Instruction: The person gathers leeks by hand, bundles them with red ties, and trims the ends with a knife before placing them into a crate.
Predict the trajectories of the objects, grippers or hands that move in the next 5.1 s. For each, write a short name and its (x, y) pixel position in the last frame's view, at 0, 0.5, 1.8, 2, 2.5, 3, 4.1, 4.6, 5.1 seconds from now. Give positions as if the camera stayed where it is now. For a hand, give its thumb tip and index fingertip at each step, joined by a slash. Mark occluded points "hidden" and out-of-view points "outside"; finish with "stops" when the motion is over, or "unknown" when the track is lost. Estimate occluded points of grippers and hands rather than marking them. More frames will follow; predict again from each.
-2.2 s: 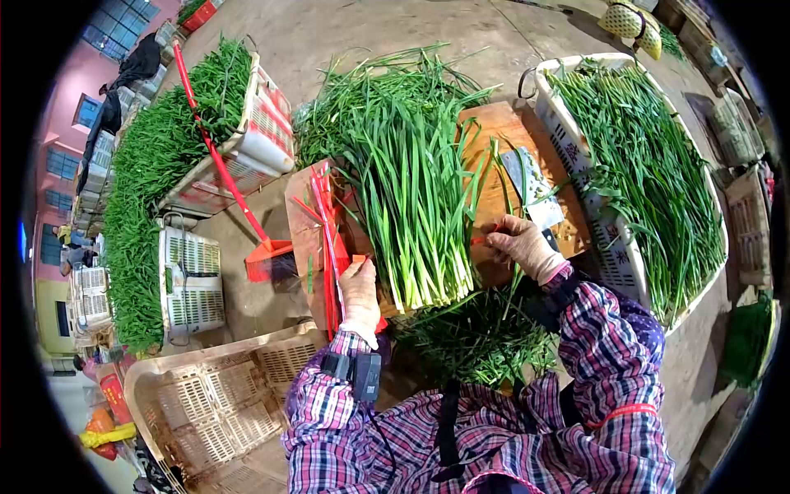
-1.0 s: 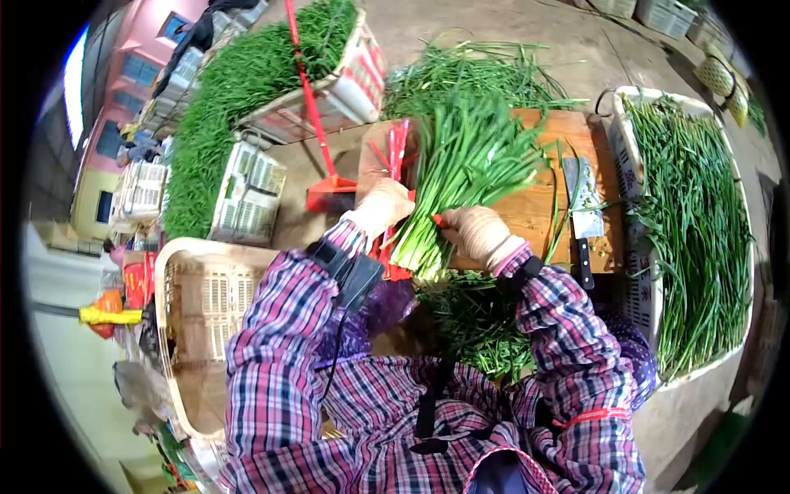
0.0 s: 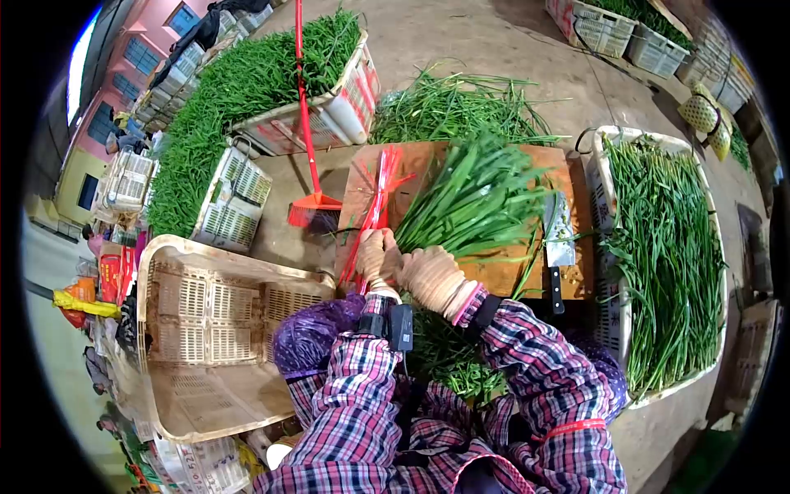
bunch of green leeks: (459, 207) (508, 226) (500, 228) (497, 231) (483, 217) (475, 223) (491, 220) (523, 205) (521, 218)
left hand: (390, 228)/(385, 229) (415, 224)/(414, 223) (419, 228)/(416, 231) (421, 228)/(418, 231) (419, 234)/(419, 231) (418, 234)/(416, 233) (434, 249)/(434, 246) (456, 261)/(470, 254) (449, 258)/(453, 251)
right hand: (404, 273)/(413, 267) (423, 245)/(427, 238) (426, 238)/(436, 236) (430, 234)/(434, 230) (416, 240)/(416, 234) (426, 235)/(434, 230) (430, 234)/(428, 230) (424, 250)/(421, 245) (413, 209)/(416, 199)

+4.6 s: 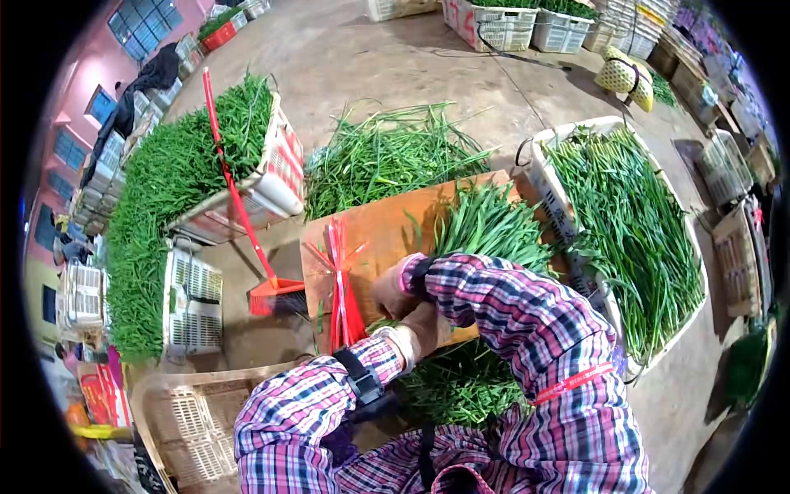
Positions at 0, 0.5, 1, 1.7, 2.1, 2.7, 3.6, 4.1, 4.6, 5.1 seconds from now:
bunch of green leeks: (481, 241) (483, 255) (473, 277) (473, 279) (476, 273) (456, 286) (467, 272) (478, 277) (455, 283) (465, 289)
red plastic tie: hidden hidden (421, 333) (422, 333) (415, 328) (411, 328) (401, 316) (431, 344) (417, 330) (433, 345)
left hand: (434, 314)/(445, 302) (428, 316)/(428, 306) (409, 317)/(404, 317) (421, 314)/(416, 319) (410, 315)/(410, 316) (471, 376)/(468, 366) (391, 307)/(391, 307) (408, 327)/(407, 326) (419, 313)/(404, 298) (440, 332)/(414, 308)
right hand: (402, 316)/(396, 311) (383, 288)/(382, 275) (416, 351)/(424, 347) (422, 337)/(427, 335) (429, 323)/(433, 319) (406, 289)/(401, 275) (413, 321)/(417, 318) (407, 304)/(408, 293) (427, 355)/(421, 341) (438, 365)/(439, 355)

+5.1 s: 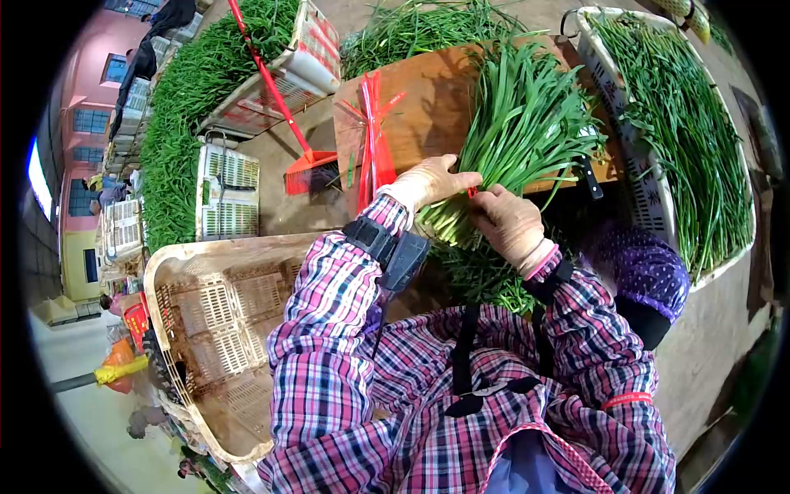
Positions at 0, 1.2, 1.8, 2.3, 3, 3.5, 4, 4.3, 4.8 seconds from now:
red plastic tie: (472, 191) (485, 203) (485, 208) (483, 200) (484, 208) (490, 204) (488, 203) stops
left hand: (480, 176)/(453, 158) (490, 177)/(467, 177) (496, 181)/(463, 169) (492, 168)/(461, 167) (490, 180)/(463, 171) (500, 167)/(475, 158) (496, 166)/(473, 159) (496, 168)/(472, 161) (485, 169)/(475, 162)
right hand: (476, 216)/(477, 203) (475, 235)/(474, 229) (464, 262)/(464, 254) (489, 268)/(493, 258) (503, 192)/(513, 194) (517, 237)/(520, 211) (505, 298)/(503, 292) (536, 241)/(547, 238) (528, 218)/(526, 223)

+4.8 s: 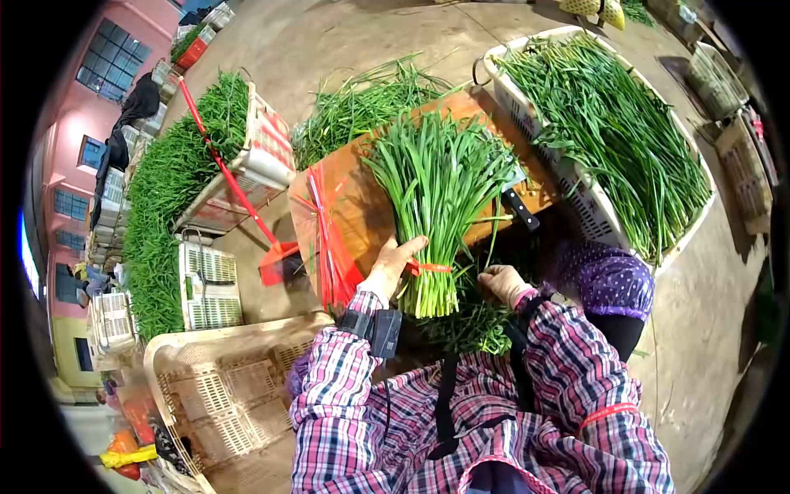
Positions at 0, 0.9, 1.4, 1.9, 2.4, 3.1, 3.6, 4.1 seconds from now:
bunch of green leeks: (432, 207) (441, 206) (328, 194) (353, 237) (361, 221) stops
red plastic tie: (430, 268) (438, 249) (341, 210) (401, 226) hidden hidden hidden hidden
black-handled cleaver: (512, 190) (512, 190) (512, 190) (512, 190) (494, 155) (485, 196) (461, 206) (460, 209)
left hand: (423, 235)/(416, 230) (416, 223)/(414, 231) (312, 234)/(333, 214) (374, 245)/(385, 237) (420, 241)/(404, 182) (431, 233)/(415, 183) (433, 234)/(418, 199) (432, 234)/(418, 197)
right hand: (479, 267)/(480, 272) (473, 249)/(477, 249) (493, 322)/(491, 311) (497, 221)/(499, 205) (508, 205)/(513, 182) (485, 250)/(490, 222) (474, 271)/(476, 238) (475, 274)/(475, 243)

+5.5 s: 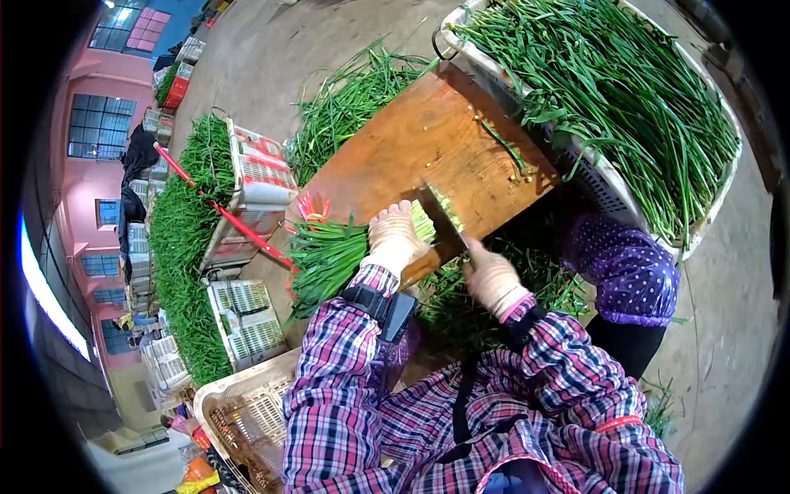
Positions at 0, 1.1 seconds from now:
bunch of green leeks: (355, 247) (270, 358)
black-handled cleaver: (443, 220) (457, 306)
left hand: (425, 243)/(405, 207) (117, 434)/(107, 379)
right hand: (469, 258)/(468, 235) (350, 368)/(295, 336)

